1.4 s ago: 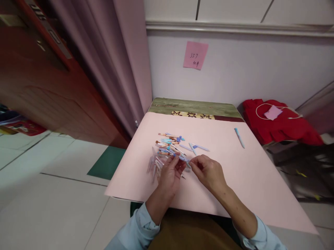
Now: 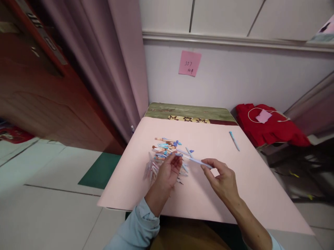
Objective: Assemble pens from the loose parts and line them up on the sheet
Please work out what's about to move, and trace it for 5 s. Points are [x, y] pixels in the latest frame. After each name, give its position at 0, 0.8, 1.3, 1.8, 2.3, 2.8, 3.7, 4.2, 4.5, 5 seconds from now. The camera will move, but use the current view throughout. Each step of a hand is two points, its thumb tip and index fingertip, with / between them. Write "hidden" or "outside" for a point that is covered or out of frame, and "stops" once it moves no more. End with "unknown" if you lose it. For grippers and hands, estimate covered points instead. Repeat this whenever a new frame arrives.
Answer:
lavender pen: [197, 162] [197, 161] [193, 162] [192, 163] [187, 165] [186, 166] [185, 167] [186, 170] [175, 174] [176, 177]
left hand: [175, 154]/[175, 153] [174, 153]/[174, 152] [182, 157]/[179, 155] [183, 157]/[181, 158] [180, 157]/[176, 157] [181, 157]/[178, 158] [184, 162]/[182, 161] [184, 160]/[181, 160] [173, 159]/[172, 159] [179, 164]/[182, 165]
right hand: [204, 166]/[203, 162] [205, 166]/[203, 163] [201, 167]/[200, 164] [199, 169]/[198, 167] [191, 172]/[195, 166] [193, 172]/[195, 174] [190, 174]/[191, 182] [196, 168]/[189, 181] [199, 150]/[196, 149] [196, 149]/[193, 148]

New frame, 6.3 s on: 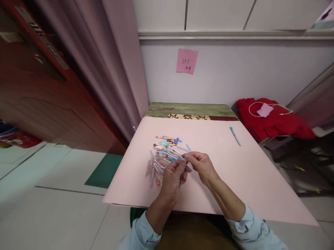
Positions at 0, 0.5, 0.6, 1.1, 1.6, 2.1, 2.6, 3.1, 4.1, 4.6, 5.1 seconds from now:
lavender pen: [182, 172] [182, 171] [181, 171] [183, 173] [186, 175] [186, 174] [185, 175] [182, 176] [201, 151] [236, 134] [228, 130]
small purple pen topper: [184, 157] [194, 157] [194, 156] [192, 148] [188, 149] [188, 148] [189, 150] [192, 146] [197, 137] [234, 126] [226, 124]
left hand: [187, 161]/[187, 166] [179, 156]/[186, 158] [181, 156]/[186, 159] [181, 157]/[190, 160] [186, 160]/[187, 165] [188, 161]/[189, 166] [188, 162]/[189, 167] [185, 163]/[188, 167] [166, 157]/[164, 153] [138, 165]/[132, 162] unknown
right hand: [185, 155]/[183, 159] [192, 158]/[194, 153] [192, 155]/[193, 153] [193, 149]/[191, 145] [189, 147]/[189, 148] [188, 147]/[188, 148] [189, 149]/[189, 149] [185, 157]/[185, 148] [204, 163]/[203, 162] [237, 144]/[238, 146] [230, 138]/[231, 139]

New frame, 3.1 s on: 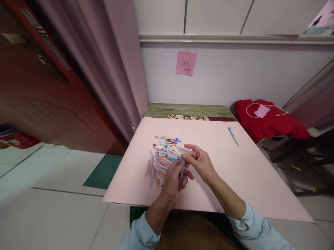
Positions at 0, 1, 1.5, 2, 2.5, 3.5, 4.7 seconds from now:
lavender pen: [182, 174] [198, 149] [233, 134] [225, 131] [224, 131] [228, 136] [228, 136]
small purple pen topper: [190, 144] [195, 136] [231, 126] [223, 125] [222, 125] [224, 128] [224, 128]
left hand: [185, 161]/[187, 166] [165, 156]/[164, 152] [138, 165]/[132, 162] unknown
right hand: [184, 155]/[184, 147] [202, 162]/[202, 161] [235, 143]/[236, 145] [228, 138]/[229, 139] [228, 137]/[229, 139] [194, 146]/[192, 147] [193, 146]/[192, 146]

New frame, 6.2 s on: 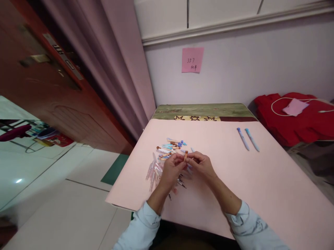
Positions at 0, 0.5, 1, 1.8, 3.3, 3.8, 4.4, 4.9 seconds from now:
peach pen part with brown top: [186, 156] [197, 148] [197, 148] [190, 159] [188, 161] [193, 157] [191, 157] [190, 159]
slim peach pen barrel: hidden hidden hidden [170, 166] [153, 149] [156, 149] stops
left hand: [189, 162]/[185, 161] [174, 142]/[177, 141] [179, 139]/[180, 140] [170, 163]/[168, 158] [152, 146]/[152, 143] [154, 147]/[154, 143] [158, 148]/[159, 143] [158, 149]/[158, 145]
right hand: [186, 160]/[185, 158] [196, 149]/[196, 153] [196, 149]/[195, 153] [194, 158]/[195, 160] [192, 164]/[194, 165] [197, 161]/[198, 162] [195, 160]/[196, 160] [194, 161]/[195, 162]

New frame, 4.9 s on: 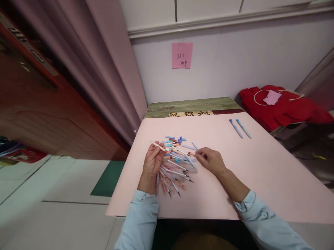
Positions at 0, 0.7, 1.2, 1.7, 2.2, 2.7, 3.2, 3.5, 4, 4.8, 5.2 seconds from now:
peach pen part with brown top: [192, 153] [194, 154] [191, 154] [194, 155] [192, 154] [176, 147] [183, 134] [175, 136] [173, 139] [176, 140] [190, 130]
slim peach pen barrel: [159, 147] [161, 146] [159, 146] [154, 144] [153, 144] [163, 148] [149, 127] [160, 135] [162, 137] [164, 140] [177, 145]
left hand: [159, 147]/[158, 143] [160, 146]/[161, 143] [160, 149]/[163, 142] [156, 146]/[156, 140] [154, 145]/[155, 141] [169, 152]/[168, 148] [159, 130]/[158, 130] [167, 140]/[168, 139] [175, 138]/[175, 142] [177, 141]/[175, 141] unknown
right hand: [197, 155]/[197, 155] [197, 154]/[198, 154] [197, 156]/[197, 156] [204, 149]/[203, 150] [197, 156]/[198, 156] [179, 149]/[178, 151] [185, 137]/[184, 139] [179, 140]/[178, 140] [177, 142]/[176, 143] [176, 145]/[176, 144] [190, 135]/[187, 135]

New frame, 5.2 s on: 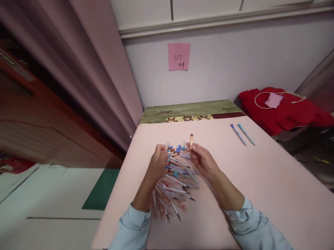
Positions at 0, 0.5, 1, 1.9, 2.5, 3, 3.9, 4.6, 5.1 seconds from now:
peach pen part with brown top: [191, 142] [223, 159] [220, 172] [181, 191] [136, 183] stops
slim peach pen barrel: [177, 159] [195, 166] [194, 167] [191, 173] hidden hidden hidden hidden hidden
right hand: [192, 147]/[188, 146] [224, 164]/[216, 161] [221, 178]/[214, 175] [188, 196]/[189, 194] [189, 151]/[187, 151] [169, 155]/[167, 154] [185, 156]/[185, 155] [176, 157]/[178, 157] [174, 161]/[173, 161]

